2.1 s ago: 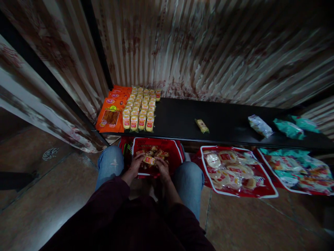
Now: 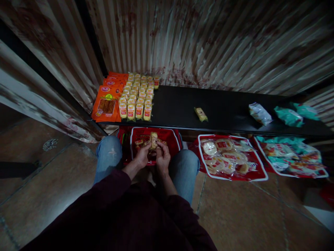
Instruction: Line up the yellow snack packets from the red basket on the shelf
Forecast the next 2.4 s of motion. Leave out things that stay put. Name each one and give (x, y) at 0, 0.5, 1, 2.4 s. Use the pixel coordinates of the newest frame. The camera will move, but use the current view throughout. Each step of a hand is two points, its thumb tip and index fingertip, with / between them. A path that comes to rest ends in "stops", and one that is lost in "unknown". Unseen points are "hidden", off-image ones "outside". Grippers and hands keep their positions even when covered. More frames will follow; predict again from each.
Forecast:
yellow snack packet with red label: (153, 140) (151, 144) (156, 139) (167, 110)
right hand: (159, 148)/(157, 143) (158, 146)/(155, 143) (160, 145)/(160, 141) (168, 113)/(170, 110)

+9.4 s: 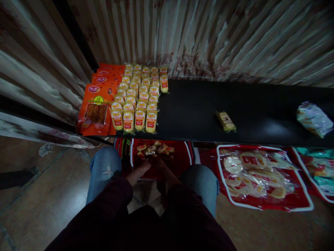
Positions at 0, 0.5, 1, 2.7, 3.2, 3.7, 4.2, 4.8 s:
yellow snack packet with red label: hidden hidden (155, 154) (155, 161) (159, 163) (167, 159) (168, 159) (163, 157)

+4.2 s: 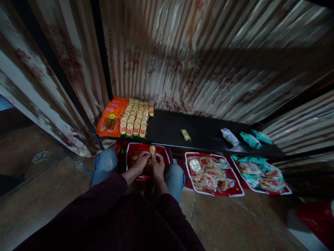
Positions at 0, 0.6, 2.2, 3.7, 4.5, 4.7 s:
yellow snack packet with red label: (152, 151) (150, 148) (158, 146) (154, 115) stops
right hand: (153, 156)/(155, 155) (153, 158)/(156, 150) (159, 150)/(159, 149) (156, 119)/(155, 117) stops

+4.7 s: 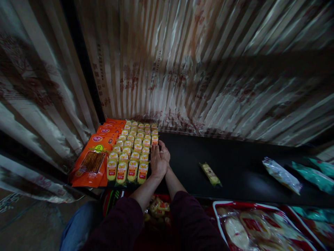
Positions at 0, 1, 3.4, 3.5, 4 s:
left hand: (161, 153)/(158, 146) (165, 162)/(162, 154) unknown
right hand: (157, 149)/(157, 142) (162, 155)/(163, 147) (136, 210)/(136, 209) unknown

